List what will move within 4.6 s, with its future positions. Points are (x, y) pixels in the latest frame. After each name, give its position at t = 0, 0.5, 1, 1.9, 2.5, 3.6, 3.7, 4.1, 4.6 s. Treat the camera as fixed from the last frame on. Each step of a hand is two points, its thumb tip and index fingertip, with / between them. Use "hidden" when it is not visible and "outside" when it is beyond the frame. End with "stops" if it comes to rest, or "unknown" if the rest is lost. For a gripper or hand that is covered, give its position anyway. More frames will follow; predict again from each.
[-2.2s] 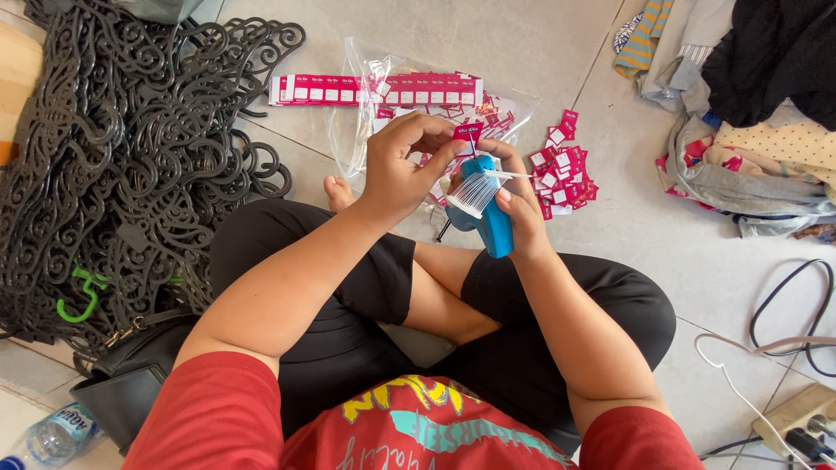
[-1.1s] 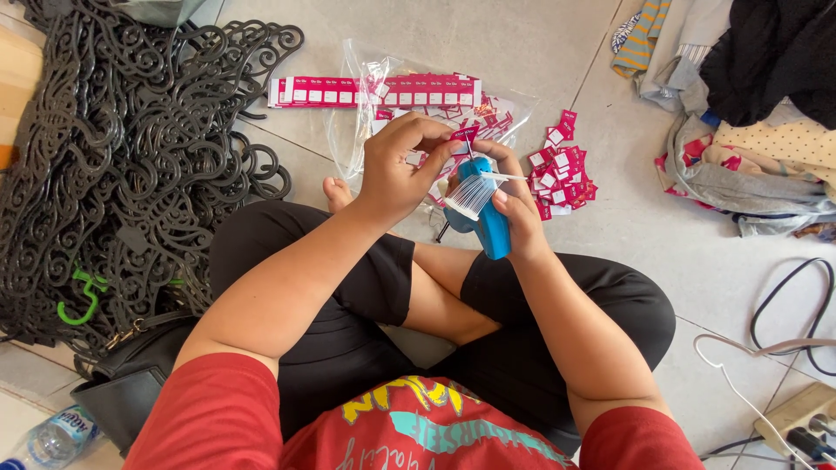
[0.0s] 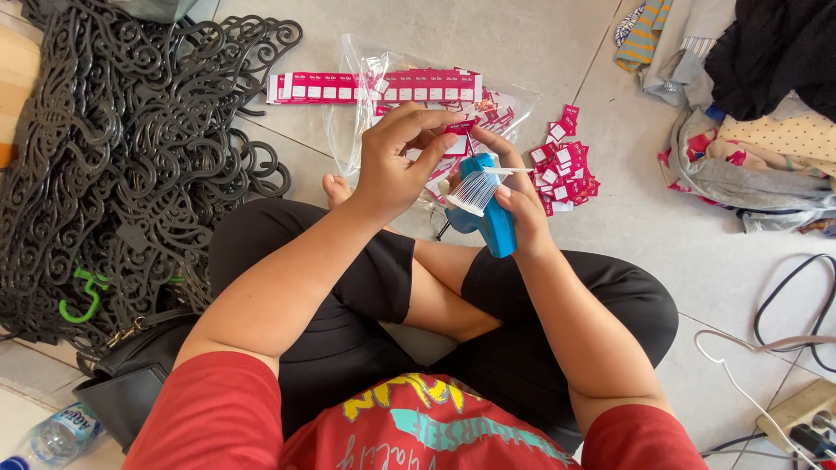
small pink and white price tag: (460, 132) (462, 137) (462, 137) (461, 138) (456, 145) (455, 155) (455, 156) (448, 140) (438, 121)
left hand: (454, 136)/(463, 117) (460, 146)/(466, 120) (452, 133)/(452, 122) (448, 129)/(450, 126) (445, 141)/(458, 138) (440, 148)/(460, 144) (442, 149)/(459, 147) (449, 157)/(474, 155) (426, 108)/(424, 115)
right hand: (506, 196)/(480, 129) (505, 192)/(476, 131) (506, 192)/(478, 132) (503, 192)/(475, 132) (494, 196)/(483, 124) (498, 197)/(498, 113) (509, 197)/(484, 119) (487, 197)/(526, 108) (505, 182)/(487, 126)

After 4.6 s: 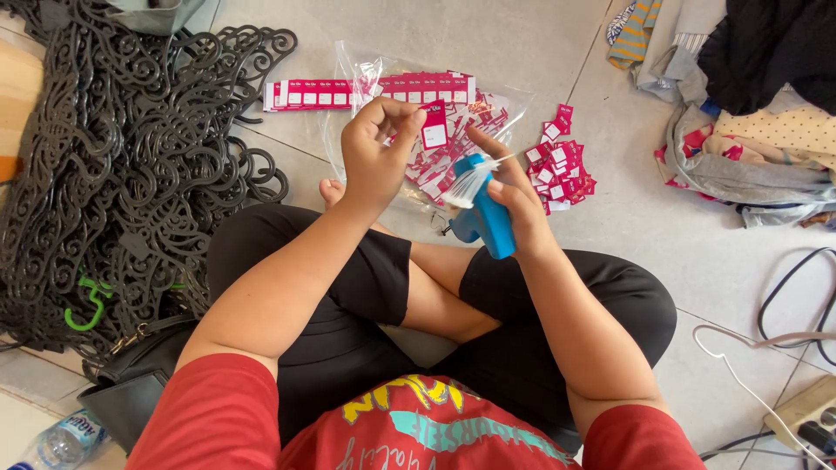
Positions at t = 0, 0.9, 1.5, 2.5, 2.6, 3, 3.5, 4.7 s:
blue tagging gun: (486, 208) (486, 176) (529, 164) (502, 169) (501, 169) (500, 169) (498, 172) (501, 211)
small pink and white price tag: (432, 124) (429, 113) (409, 126) hidden hidden hidden hidden hidden
small pink and white price tag: hidden hidden hidden hidden hidden hidden (427, 107) (480, 137)
left hand: (420, 112)/(418, 119) (433, 112)/(428, 95) (405, 135)/(402, 121) (400, 149)/(390, 129) (399, 146)/(390, 127) (395, 145)/(393, 125) (429, 117)/(424, 109) (473, 150)/(471, 119)
right hand: (500, 183)/(482, 129) (500, 134)/(489, 144) (572, 130)/(555, 144) (530, 128)/(502, 131) (529, 129)/(503, 132) (527, 128)/(500, 131) (523, 131)/(494, 133) (519, 197)/(489, 140)

